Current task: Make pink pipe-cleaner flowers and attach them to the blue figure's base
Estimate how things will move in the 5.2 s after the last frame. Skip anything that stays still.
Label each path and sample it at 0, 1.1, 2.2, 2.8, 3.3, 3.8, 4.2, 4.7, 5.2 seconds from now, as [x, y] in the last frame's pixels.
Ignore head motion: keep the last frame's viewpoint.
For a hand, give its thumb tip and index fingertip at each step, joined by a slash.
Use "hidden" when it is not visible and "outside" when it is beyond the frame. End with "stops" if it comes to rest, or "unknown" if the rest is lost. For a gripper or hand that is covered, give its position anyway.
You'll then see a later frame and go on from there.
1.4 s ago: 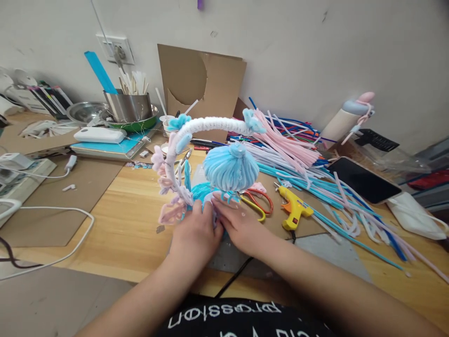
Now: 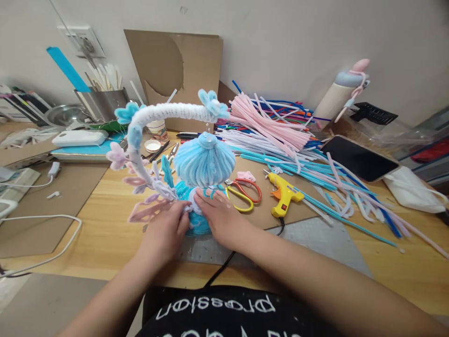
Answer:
blue and white pipe-cleaner ornament: [194, 165] [203, 167] [194, 165] [198, 168] [209, 168] [203, 167] [204, 168] [213, 170] [208, 168]
red and yellow scissors: [240, 193] [240, 193] [240, 193] [240, 193] [234, 197] [265, 214] [252, 235] [241, 236] [240, 235]
left hand: [186, 212]/[190, 206] [184, 228]/[187, 239] [174, 233]/[187, 232] [183, 254]/[194, 236] [183, 254]/[194, 237] [187, 255]/[199, 229] [188, 257]/[198, 237] stops
right hand: [206, 213]/[193, 197] [200, 220]/[192, 198] [200, 221]/[192, 199] [197, 229]/[194, 230] [228, 197]/[225, 192] [261, 220]/[264, 220] [251, 245]/[254, 232] [243, 244]/[243, 231] [242, 241]/[243, 232]

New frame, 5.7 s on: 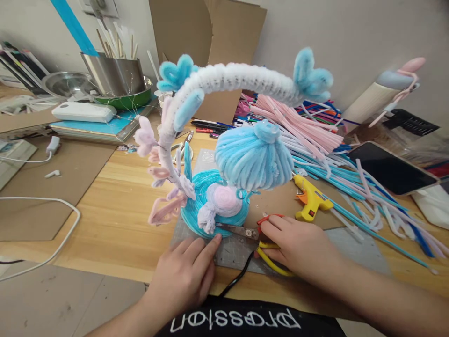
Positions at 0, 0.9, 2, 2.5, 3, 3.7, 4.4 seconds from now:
blue and white pipe-cleaner ornament: [235, 160] [235, 160] [234, 157] [239, 160] [239, 160] [239, 157] [211, 146]
red and yellow scissors: [261, 239] [280, 232] [261, 242] [261, 242] [271, 254] [285, 252] [263, 241]
left hand: [209, 258]/[220, 236] [208, 258]/[219, 237] [209, 258]/[220, 237] [209, 257]/[219, 234] [209, 255]/[218, 235] [207, 258]/[216, 245] [210, 197]/[207, 197]
right hand: [263, 247]/[267, 236] [278, 242]/[285, 227] [262, 251]/[266, 240] [267, 249]/[268, 243] [257, 266]/[280, 266] [284, 262]/[300, 258] [269, 244]/[273, 244]

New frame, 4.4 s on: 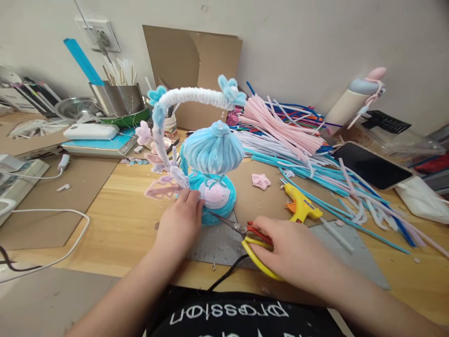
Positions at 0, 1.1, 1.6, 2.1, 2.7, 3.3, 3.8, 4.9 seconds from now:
blue and white pipe-cleaner ornament: [201, 155] [217, 164] [220, 167] [216, 167] [215, 162] stops
red and yellow scissors: [250, 237] [255, 199] [255, 199] [255, 199] [247, 198] [260, 205] [240, 252] [227, 249]
left hand: [202, 200]/[201, 201] [193, 202]/[197, 197] unknown
right hand: [256, 239]/[259, 239] [212, 207]/[209, 195] [202, 213]/[200, 196] [204, 212]/[205, 189] [251, 207]/[243, 198] [264, 211]/[257, 213] [241, 222]/[235, 258] [228, 218]/[221, 255]

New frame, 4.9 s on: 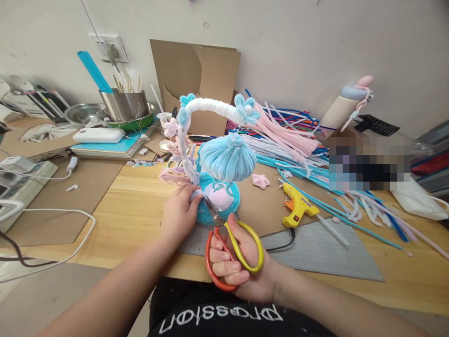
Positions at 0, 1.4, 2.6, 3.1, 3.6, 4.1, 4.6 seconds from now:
red and yellow scissors: [229, 243] [226, 238] [254, 249] [254, 203] [255, 179] [262, 175] [262, 175]
white-handled scissors: hidden hidden hidden hidden hidden [114, 172] [188, 234]
left hand: [200, 194]/[201, 189] [200, 195]/[201, 191] [200, 195]/[201, 190] [149, 182]/[149, 173] [178, 166]/[176, 166] [108, 175]/[107, 176] [192, 275]/[194, 271]
right hand: [230, 214]/[225, 247] [221, 210]/[218, 241] [245, 227]/[237, 258] unknown

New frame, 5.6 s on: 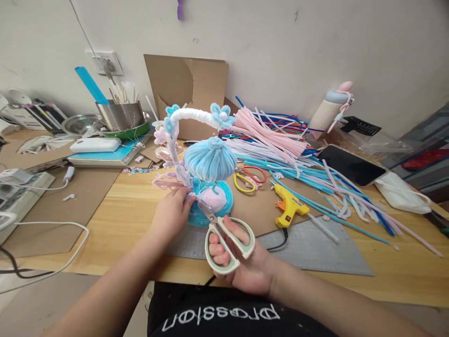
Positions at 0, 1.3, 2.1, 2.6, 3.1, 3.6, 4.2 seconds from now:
blue and white pipe-cleaner ornament: [201, 163] [168, 147] [193, 142] [215, 167] [203, 166] [194, 158] [198, 161]
white-handled scissors: [224, 237] [213, 229] [212, 231] [215, 236] [225, 227] [246, 237] [236, 215]
left hand: [194, 196]/[193, 194] [192, 194]/[191, 196] [195, 195]/[193, 196] [194, 195]/[193, 194] [193, 194]/[192, 198] [195, 201]/[194, 192] [185, 195]/[188, 194]
right hand: [224, 215]/[215, 240] [213, 207]/[205, 231] [211, 212]/[204, 232] [205, 218]/[205, 236] [218, 210]/[221, 228] [232, 234]/[249, 248] [241, 219]/[247, 222]

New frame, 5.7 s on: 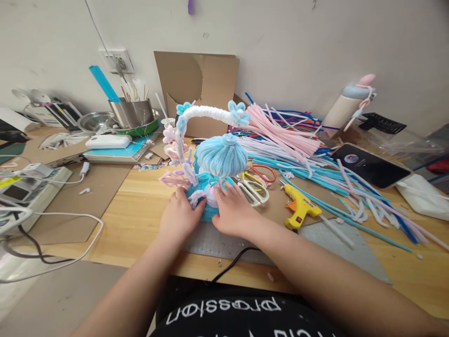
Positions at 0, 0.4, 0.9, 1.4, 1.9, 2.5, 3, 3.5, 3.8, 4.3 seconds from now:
blue and white pipe-cleaner ornament: [211, 159] [221, 164] [216, 161] [218, 162] [221, 163] [217, 170] [211, 167] [215, 170] [215, 162] [220, 166]
white-handled scissors: [253, 190] [253, 190] [253, 190] [253, 190] [253, 190] [253, 190] [253, 190] [253, 190] [246, 190] [262, 226]
left hand: [203, 200]/[188, 192] [204, 198]/[187, 203] [197, 201]/[186, 206] [194, 205]/[185, 208] [192, 203]/[183, 208] [192, 200]/[183, 205] [193, 200]/[182, 205] [194, 203]/[184, 208] [182, 205]/[180, 206] [187, 209]/[191, 204]
right hand: [215, 215]/[216, 189] [197, 222]/[208, 183] [198, 223]/[207, 186] [198, 223]/[208, 185] [198, 223]/[208, 187] [198, 224]/[207, 187] [197, 223]/[207, 189] [201, 223]/[208, 192] [249, 195]/[250, 192] [261, 226]/[257, 231]

